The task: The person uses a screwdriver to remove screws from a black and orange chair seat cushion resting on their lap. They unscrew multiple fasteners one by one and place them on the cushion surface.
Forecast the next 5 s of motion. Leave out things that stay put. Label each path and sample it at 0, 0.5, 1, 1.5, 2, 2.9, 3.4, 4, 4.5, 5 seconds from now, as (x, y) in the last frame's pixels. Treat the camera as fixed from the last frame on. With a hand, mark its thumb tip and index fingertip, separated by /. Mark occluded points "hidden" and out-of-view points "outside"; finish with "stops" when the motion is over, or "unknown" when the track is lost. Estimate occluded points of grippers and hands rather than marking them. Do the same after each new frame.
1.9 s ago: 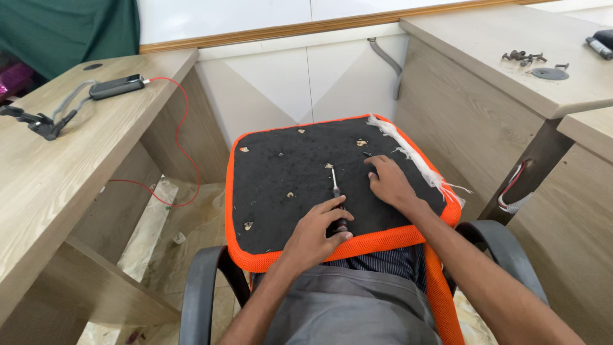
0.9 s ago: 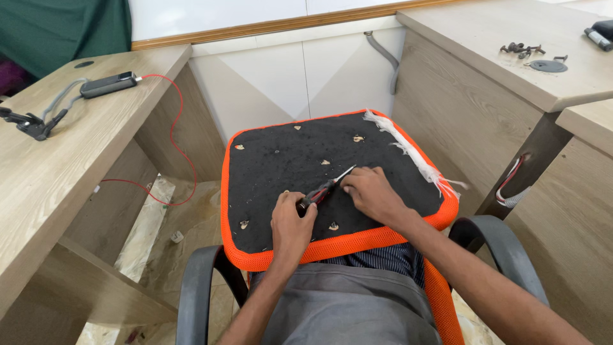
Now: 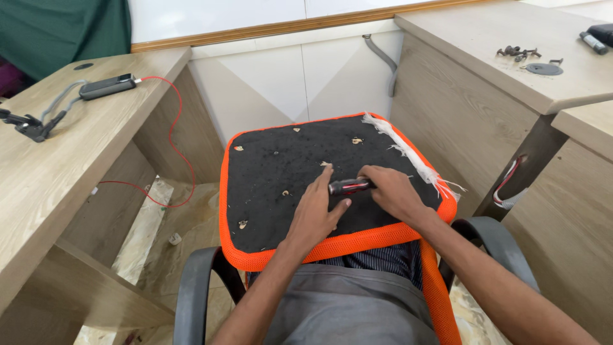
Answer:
black and orange seat cushion: (330, 185) (330, 185) (330, 185) (330, 185) (332, 184) (331, 180) (323, 172) (319, 178) stops
red and black screwdriver: (358, 185) (405, 148) (422, 162) (444, 144) (414, 167) (418, 164) (415, 170) (414, 183) (414, 181) (418, 157)
small black screw: (355, 166) (348, 181) hidden hidden hidden hidden hidden hidden hidden hidden
left hand: (346, 204)/(326, 169) (350, 206)/(348, 188) (355, 203)/(355, 191) (339, 210)/(362, 188) (334, 216)/(350, 199) (323, 221)/(334, 210) (276, 182)/(283, 178) (301, 192)/(306, 185) (327, 195)/(333, 191) (328, 201)/(333, 195)
right hand: (375, 189)/(364, 178) (385, 156)/(391, 154) (398, 155)/(396, 165) (425, 133)/(425, 152) (409, 168)/(409, 161) (422, 172)/(431, 172) (408, 180)/(425, 193) (405, 192)/(425, 205) (407, 190)/(423, 205) (409, 165)/(421, 176)

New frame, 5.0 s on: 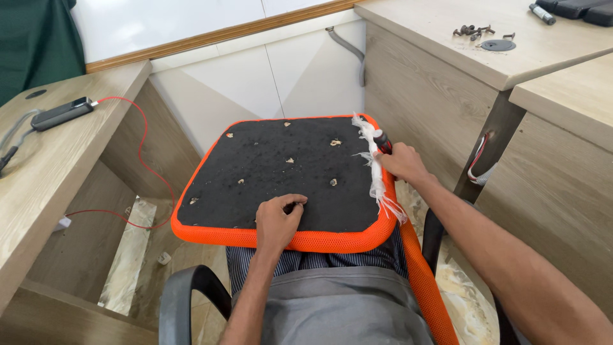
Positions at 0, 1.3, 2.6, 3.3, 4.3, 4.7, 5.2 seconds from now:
black and orange seat cushion: (290, 180) (282, 191) (291, 190) (294, 196) (306, 201) stops
red and black screwdriver: (386, 147) (387, 150) (414, 141) (401, 139) (410, 169) (362, 185) (370, 177)
small black screw: hidden hidden hidden hidden hidden (257, 191) (326, 202)
left hand: (299, 205)/(304, 197) (251, 205)/(256, 196) (233, 202)/(236, 202) (233, 214)/(236, 217) (230, 197)/(228, 201) (251, 194)/(252, 185) (334, 209)/(335, 201)
right hand: (379, 156)/(393, 165) (377, 154)/(384, 152) (397, 147)/(400, 150) (396, 149)/(408, 152) (400, 180)/(419, 189) (353, 186)/(355, 180) (351, 172)/(355, 160)

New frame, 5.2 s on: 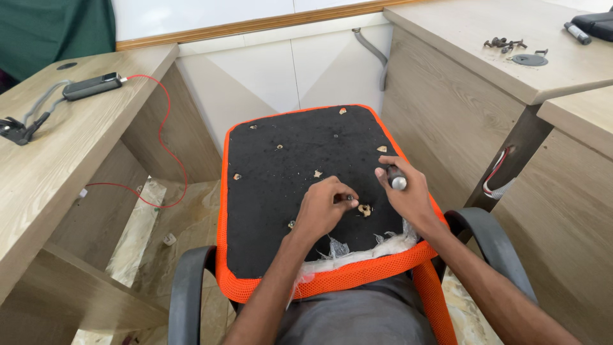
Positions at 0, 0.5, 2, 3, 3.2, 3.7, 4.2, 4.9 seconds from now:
red and black screwdriver: (395, 177) (382, 190) (414, 170) (412, 168) (411, 168) (379, 196) (362, 211) (359, 211)
small black screw: (349, 197) hidden (367, 203) (367, 207) (361, 208) (347, 209) (333, 209) (332, 210)
left hand: (356, 204)/(357, 197) (367, 212)/(368, 205) (362, 205)/(370, 198) (371, 211)/(371, 205) (370, 206)/(369, 199) (342, 191)/(345, 185) (329, 199)/(328, 198) (296, 219)/(294, 216)
right hand: (376, 170)/(381, 158) (374, 187)/(378, 169) (394, 162)/(397, 163) (388, 162)/(388, 172) (387, 162)/(388, 173) (361, 192)/(363, 177) (357, 214)/(349, 196) (357, 211)/(346, 197)

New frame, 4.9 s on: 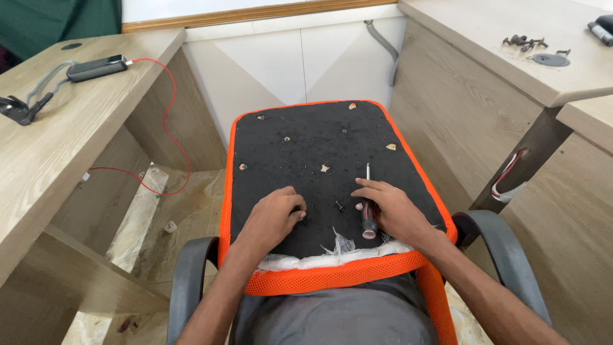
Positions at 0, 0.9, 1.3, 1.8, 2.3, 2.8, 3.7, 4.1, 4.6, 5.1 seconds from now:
black and orange seat cushion: (329, 191) (329, 191) (329, 191) (329, 191) (331, 193) (326, 186) (315, 179) (313, 173) (322, 174) (323, 172)
red and black screwdriver: (368, 209) (423, 168) (402, 184) (399, 184) (389, 239) (391, 208) (389, 201) (411, 160) (386, 194) (400, 186)
left hand: (304, 214)/(302, 211) (294, 212)/(292, 211) (299, 212)/(290, 216) (343, 222)/(346, 217) (289, 195)/(288, 188) (291, 197)/(287, 192) (275, 181)/(278, 181) (281, 180)/(283, 182) (261, 181)/(261, 175) (253, 172)/(253, 166)
right hand: (366, 209)/(355, 194) (405, 156)/(406, 157) (378, 178)/(383, 176) (380, 174)/(386, 175) (371, 224)/(378, 216) (374, 193)/(384, 193) (382, 197)/(389, 175) (403, 168)/(411, 151) (375, 190)/(391, 185) (403, 193)/(404, 181)

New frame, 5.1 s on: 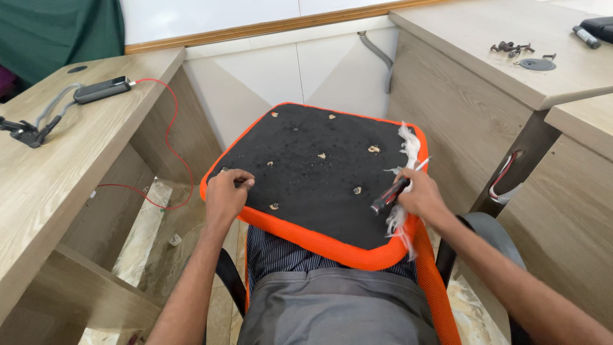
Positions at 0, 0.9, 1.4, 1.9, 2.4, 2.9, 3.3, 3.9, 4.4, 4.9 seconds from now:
black and orange seat cushion: (320, 178) (330, 179) (330, 181) (327, 177) (339, 177) stops
red and black screwdriver: (396, 190) (408, 158) (430, 165) (421, 158) (429, 145) (360, 187) (361, 189) (355, 197) (345, 172) (356, 161)
left hand: (251, 181)/(251, 175) (216, 192)/(213, 189) (214, 194)/(203, 186) (213, 193)/(216, 188) (232, 207)/(231, 207) (294, 187)/(296, 177) (295, 186)/(294, 177) (298, 190)/(296, 179) (295, 188)/(293, 177) (296, 191)/(296, 182)
right hand: (398, 197)/(399, 185) (414, 159)/(422, 148) (439, 171)/(448, 173) (429, 163)/(432, 170) (436, 150)/(437, 147) (359, 182)/(372, 181) (360, 183)/(372, 181) (382, 190)/(382, 187) (360, 178)/(365, 178) (331, 174)/(333, 179)

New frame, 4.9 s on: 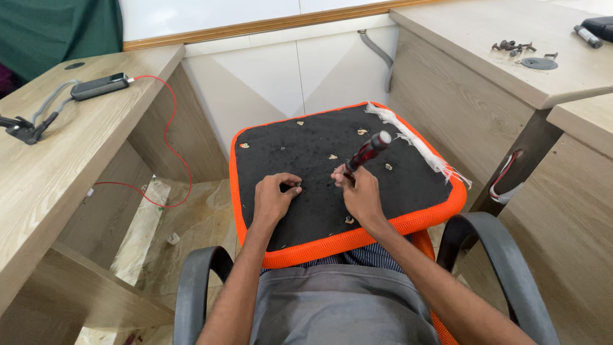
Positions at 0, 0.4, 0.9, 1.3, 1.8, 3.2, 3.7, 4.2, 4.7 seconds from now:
red and black screwdriver: (359, 159) (349, 149) (331, 146) (324, 144) (313, 135) (311, 138) (301, 136) (312, 142) (309, 139)
right hand: (335, 172)/(336, 177) (323, 167)/(323, 165) (307, 170)/(310, 165) (302, 169)/(307, 165) (299, 166)/(306, 162) (297, 166)/(302, 163) (294, 168)/(297, 159) (298, 168)/(299, 165) (293, 169)/(301, 167)

